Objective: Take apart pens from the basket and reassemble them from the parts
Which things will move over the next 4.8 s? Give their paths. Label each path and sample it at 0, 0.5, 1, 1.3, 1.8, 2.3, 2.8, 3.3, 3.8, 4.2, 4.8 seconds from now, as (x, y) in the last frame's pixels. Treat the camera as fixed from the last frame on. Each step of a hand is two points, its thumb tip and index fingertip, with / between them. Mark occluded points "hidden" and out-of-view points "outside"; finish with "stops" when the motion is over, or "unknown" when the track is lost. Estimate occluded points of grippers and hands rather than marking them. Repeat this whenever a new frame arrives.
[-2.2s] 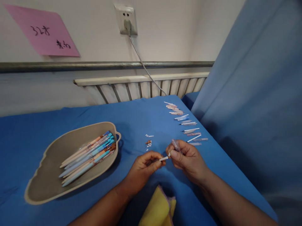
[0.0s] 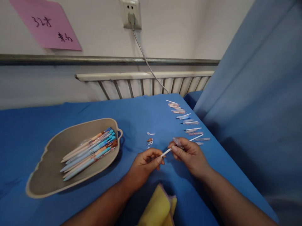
translucent patterned pen barrel: (178, 143) (176, 146) (176, 144) (175, 144) (175, 145) (176, 141) (179, 134) (182, 137) (178, 141) (173, 149) (170, 151)
white pen refill: (166, 153) (166, 154) (166, 153) (166, 153) (165, 154) (166, 152) (165, 151) (170, 156) (166, 153) (164, 159) (158, 159)
left hand: (164, 159)/(164, 159) (165, 159)/(165, 161) (165, 158)/(165, 160) (165, 158)/(165, 160) (165, 159)/(166, 161) (164, 158)/(165, 160) (164, 157)/(164, 159) (168, 163)/(168, 164) (166, 160)/(165, 162) (166, 165)/(166, 155) (164, 161)/(163, 161)
right hand: (172, 147)/(170, 150) (172, 148)/(173, 155) (171, 147)/(171, 151) (171, 148)/(172, 153) (170, 149)/(172, 154) (170, 144)/(174, 152) (177, 135)/(174, 147) (180, 135)/(175, 146) (170, 145)/(170, 150) (165, 154)/(167, 156) (164, 155)/(166, 154)

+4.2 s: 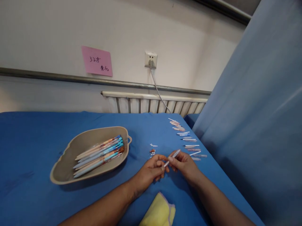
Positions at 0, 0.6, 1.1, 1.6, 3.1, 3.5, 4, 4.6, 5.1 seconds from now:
translucent patterned pen barrel: (175, 155) (173, 157) (180, 158) (154, 155) (154, 156) (154, 156) (155, 156) (156, 156) (160, 156)
left hand: (169, 168)/(168, 162) (167, 165)/(166, 166) (165, 169)/(165, 162) (160, 155)/(156, 154) (161, 155)/(157, 148) stops
right hand: (169, 157)/(170, 162) (168, 158)/(169, 160) (174, 161)/(175, 159) (168, 164)/(170, 161) (165, 162)/(167, 169) (165, 161)/(166, 169) (165, 161)/(166, 168) (166, 161)/(166, 169) (167, 161)/(168, 167)

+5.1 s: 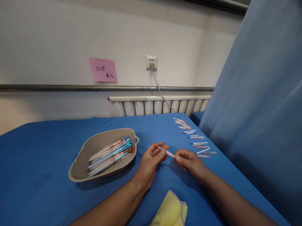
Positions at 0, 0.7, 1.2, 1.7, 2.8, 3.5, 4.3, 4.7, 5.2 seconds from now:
translucent patterned pen barrel: (167, 153) (171, 151) (173, 149) (174, 148) (177, 150) (177, 151) (179, 157) (159, 139) (155, 143)
left hand: (167, 151)/(164, 145) (161, 146)/(160, 146) (159, 147)/(160, 147) (161, 148)/(161, 149) (170, 157)/(167, 156) (169, 158)/(167, 156) (175, 169)/(178, 164) (160, 149)/(163, 146) (158, 145)/(158, 142)
right hand: (174, 156)/(176, 163) (182, 148)/(176, 153) (187, 143)/(178, 146) (188, 143)/(180, 145) (191, 141)/(187, 145) (190, 142)/(187, 146) (188, 143)/(183, 151) (188, 141)/(183, 144) (175, 150)/(172, 149)

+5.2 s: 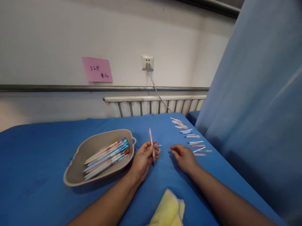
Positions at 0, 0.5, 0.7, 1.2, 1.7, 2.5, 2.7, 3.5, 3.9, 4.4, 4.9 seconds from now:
translucent patterned pen barrel: (152, 143) (155, 145) (161, 151) (170, 158) (170, 159) (169, 155) stops
small white pen plunger: (160, 145) (167, 147) (171, 149) (183, 153) (180, 155) (176, 153) (177, 154) hidden hidden hidden hidden
left hand: (155, 145)/(156, 143) (154, 147)/(160, 155) (159, 152)/(162, 161) (168, 159)/(167, 168) (168, 160)/(166, 169) (168, 159)/(164, 164) (169, 159)/(165, 166) (170, 158)/(168, 170) (171, 160)/(164, 170) (170, 159)/(163, 168) (170, 159)/(163, 166)
right hand: (172, 150)/(169, 148) (157, 149)/(156, 149) (165, 146)/(162, 146) (185, 151)/(185, 151) (183, 154)/(182, 152) (179, 157)/(177, 156) (180, 156)/(179, 159) (183, 152)/(178, 150) (180, 155)/(180, 159) (181, 147)/(184, 157) (177, 153)/(182, 162)

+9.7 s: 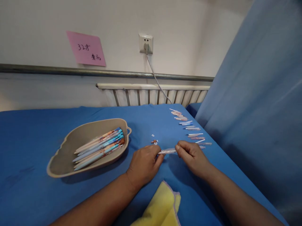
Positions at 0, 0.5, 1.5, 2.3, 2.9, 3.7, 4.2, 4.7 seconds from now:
translucent patterned pen barrel: (168, 151) (168, 155) (155, 137) (164, 147) (164, 147) (164, 150) (172, 163) (171, 159)
red-brown pen clip cap: (155, 142) (155, 142) hidden (170, 141) (170, 142) (171, 145) (168, 149) (167, 149)
left hand: (162, 155)/(159, 159) (166, 159)/(163, 166) (155, 142)/(156, 136) (164, 150)/(169, 148) (164, 149)/(168, 148) (166, 153)/(168, 151) (173, 168)/(172, 168) (169, 164)/(170, 161)
right hand: (175, 148)/(182, 158) (175, 147)/(184, 158) (156, 142)/(154, 141) (173, 137)/(168, 141) (172, 138)/(168, 140) (172, 140)/(169, 143) (169, 149)/(168, 148) (173, 142)/(172, 145)

